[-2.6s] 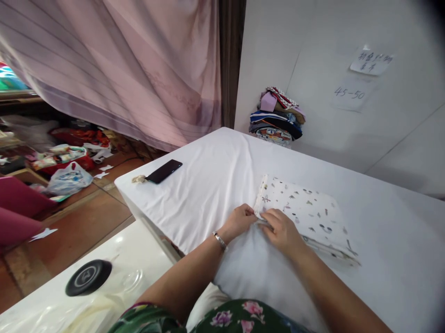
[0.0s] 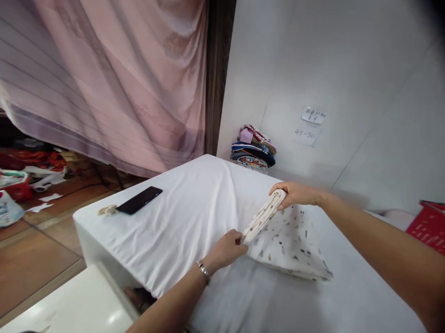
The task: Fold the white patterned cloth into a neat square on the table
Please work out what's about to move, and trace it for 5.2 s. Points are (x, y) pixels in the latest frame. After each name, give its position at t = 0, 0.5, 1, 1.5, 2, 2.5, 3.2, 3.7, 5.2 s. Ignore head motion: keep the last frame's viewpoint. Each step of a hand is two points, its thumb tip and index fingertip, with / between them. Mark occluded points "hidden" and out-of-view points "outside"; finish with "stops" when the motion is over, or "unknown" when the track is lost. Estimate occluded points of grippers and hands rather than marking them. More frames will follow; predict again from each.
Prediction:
folded white patterned cloth in clear plastic: (286, 237) (289, 221) (290, 159) (267, 218) (268, 223) (268, 231) (265, 229) stops
left hand: (243, 248)/(243, 250) (249, 185)/(251, 179) (257, 164)/(262, 155) (242, 237)/(251, 236) (252, 248)/(250, 240) (263, 253)/(261, 239) stops
right hand: (281, 209)/(271, 198) (324, 183)/(311, 168) (316, 172)/(311, 160) (299, 253)/(288, 245) (297, 264)/(286, 251) (251, 201)/(250, 204) (243, 203)/(246, 206) (243, 204)/(244, 205) (242, 199)/(241, 193)

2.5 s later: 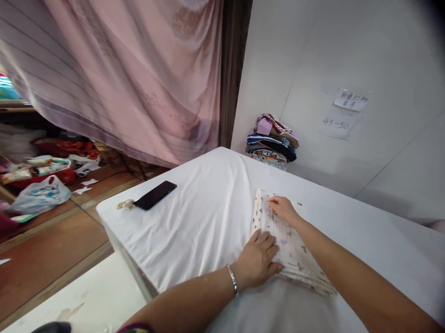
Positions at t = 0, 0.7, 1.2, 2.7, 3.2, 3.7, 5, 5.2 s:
folded white patterned cloth in clear plastic: (290, 242) (285, 238) (286, 239) (282, 236) (282, 235) (282, 229) (286, 231) (288, 232)
right hand: (269, 203)/(268, 206) (260, 204)/(262, 207) (260, 205)/(261, 206) (258, 199)/(256, 192) (257, 206)/(257, 198) (254, 213)/(254, 203) (311, 229)/(315, 223) (313, 240)/(320, 236)

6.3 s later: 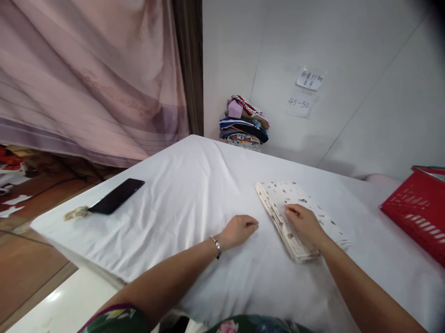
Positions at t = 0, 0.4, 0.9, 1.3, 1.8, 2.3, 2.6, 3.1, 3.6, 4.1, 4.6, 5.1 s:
left hand: (257, 226)/(259, 227) (268, 206)/(272, 207) (269, 206)/(272, 207) (269, 206)/(272, 207) (269, 207)/(271, 208) (268, 208)/(271, 208) (267, 207)/(269, 209) (274, 208)/(278, 203) (274, 205)/(276, 207) (274, 199)/(274, 193) (266, 190)/(258, 184) (266, 191)/(259, 187)
right hand: (289, 210)/(285, 207) (271, 206)/(274, 207) (274, 204)/(272, 206) (275, 205)/(273, 209) (277, 206)/(274, 208) (270, 212)/(271, 206) (273, 218)/(269, 211) (275, 237)/(267, 218) (290, 259)/(276, 244) (289, 263)/(276, 248) (287, 263)/(275, 250) (284, 259)/(275, 253)

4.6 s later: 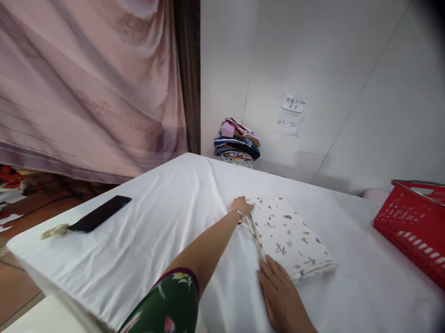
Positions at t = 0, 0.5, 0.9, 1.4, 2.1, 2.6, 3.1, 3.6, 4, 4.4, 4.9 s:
folded white patterned cloth in clear plastic: (286, 235) (286, 234) (276, 233) (259, 235) (261, 240) (243, 190) (233, 217) (236, 231) stops
left hand: (253, 207)/(246, 200) (254, 208)/(248, 203) (243, 203)/(239, 202) (227, 207)/(223, 210) (221, 213)/(220, 208) (213, 168)/(212, 152) (210, 248)/(225, 238) (217, 271)/(218, 255) (208, 209)/(206, 209) (210, 203)/(209, 203) (205, 202)/(204, 203)
right hand: (270, 290)/(257, 274) (266, 284)/(257, 278) (267, 295)/(255, 286) (271, 250)/(262, 240) (248, 197)/(250, 193) (258, 158)/(256, 150) (272, 232)/(265, 229) (280, 257)/(268, 249) (219, 255)/(217, 250) (207, 266)/(212, 263) (211, 262)/(210, 266)

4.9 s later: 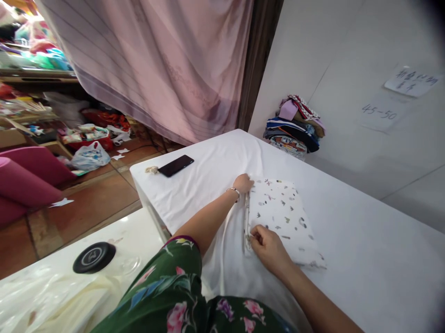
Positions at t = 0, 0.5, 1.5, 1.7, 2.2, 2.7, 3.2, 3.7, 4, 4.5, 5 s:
folded white patterned cloth in clear plastic: (281, 220) (281, 220) (281, 220) (281, 220) (280, 220) (284, 221) (276, 223) (276, 223) (277, 222) (278, 221) (321, 251)
left hand: (252, 181)/(250, 182) (251, 183)/(249, 184) (255, 194)/(248, 198) (252, 194)/(248, 197) (249, 181)/(246, 182) (266, 190)/(261, 178) (267, 194)/(260, 181) (266, 194)/(259, 181) (266, 194)/(259, 182) (257, 186)/(251, 177) (300, 202)/(297, 192)
right hand: (255, 238)/(254, 241) (249, 240)/(250, 243) (247, 246)/(243, 243) (251, 241)/(245, 236) (240, 258)/(236, 231) (239, 266)/(233, 234) (276, 204)/(276, 187) (280, 195)/(284, 187) (287, 199)/(288, 191) (297, 211)/(296, 206) (352, 250)/(350, 246)

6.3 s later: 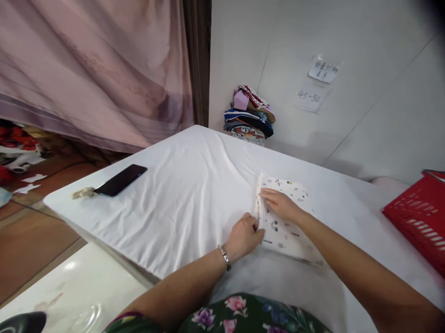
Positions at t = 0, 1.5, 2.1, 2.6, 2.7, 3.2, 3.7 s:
left hand: (261, 231)/(256, 234) (258, 228)/(259, 219) stops
right hand: (269, 202)/(257, 195) (264, 196)/(257, 199) (267, 187)/(257, 190) (261, 184)/(258, 184) (262, 183)/(258, 183) (260, 180)/(256, 177) (254, 183)/(256, 175)

